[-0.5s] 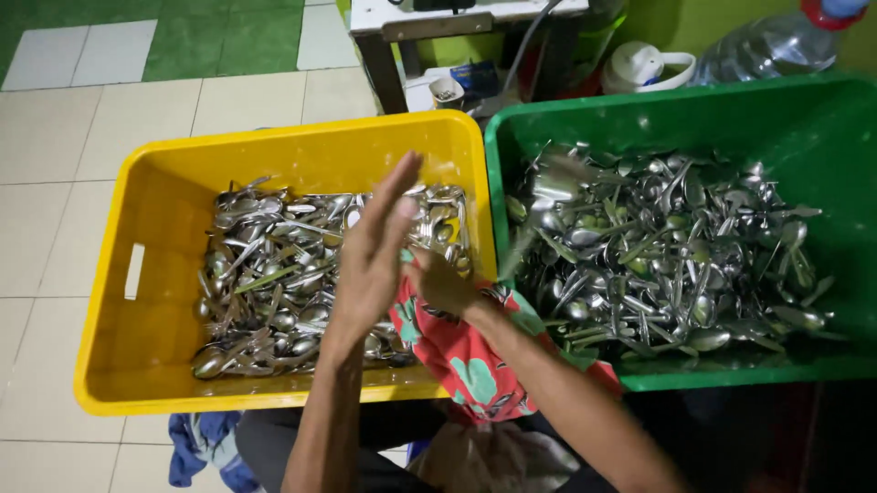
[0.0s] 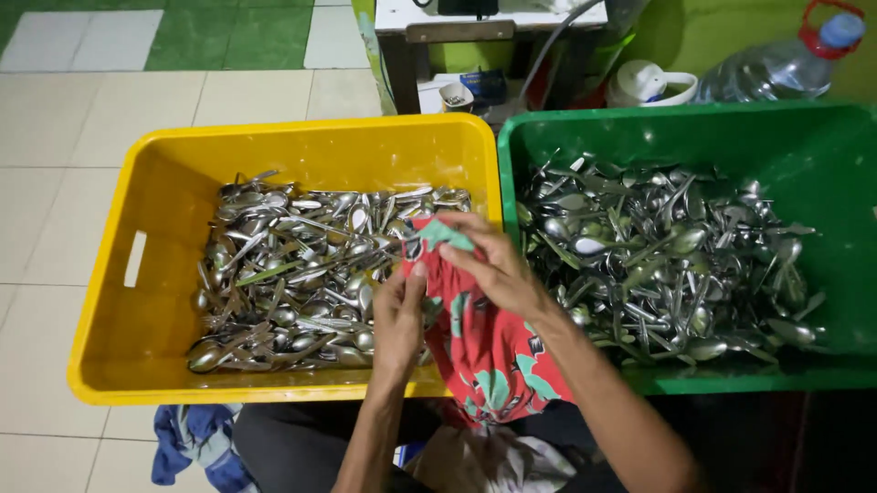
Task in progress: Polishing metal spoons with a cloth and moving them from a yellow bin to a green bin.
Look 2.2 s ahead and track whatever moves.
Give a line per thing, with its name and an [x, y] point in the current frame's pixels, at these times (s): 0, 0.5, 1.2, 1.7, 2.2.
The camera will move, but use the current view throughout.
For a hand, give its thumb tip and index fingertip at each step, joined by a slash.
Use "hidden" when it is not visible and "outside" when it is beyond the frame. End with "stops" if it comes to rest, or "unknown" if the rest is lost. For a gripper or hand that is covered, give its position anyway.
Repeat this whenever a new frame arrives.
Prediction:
red floral cloth: [477, 329] [657, 222] [511, 297] [518, 304] [510, 301]
left hand: [421, 271]/[439, 272] [571, 418]/[574, 368] [418, 252]/[404, 256] [416, 255]/[419, 266] [385, 281]/[378, 275]
right hand: [440, 260]/[432, 232] [684, 248]/[668, 211] [452, 197]/[481, 161] [451, 199]/[459, 180] [453, 198]/[461, 179]

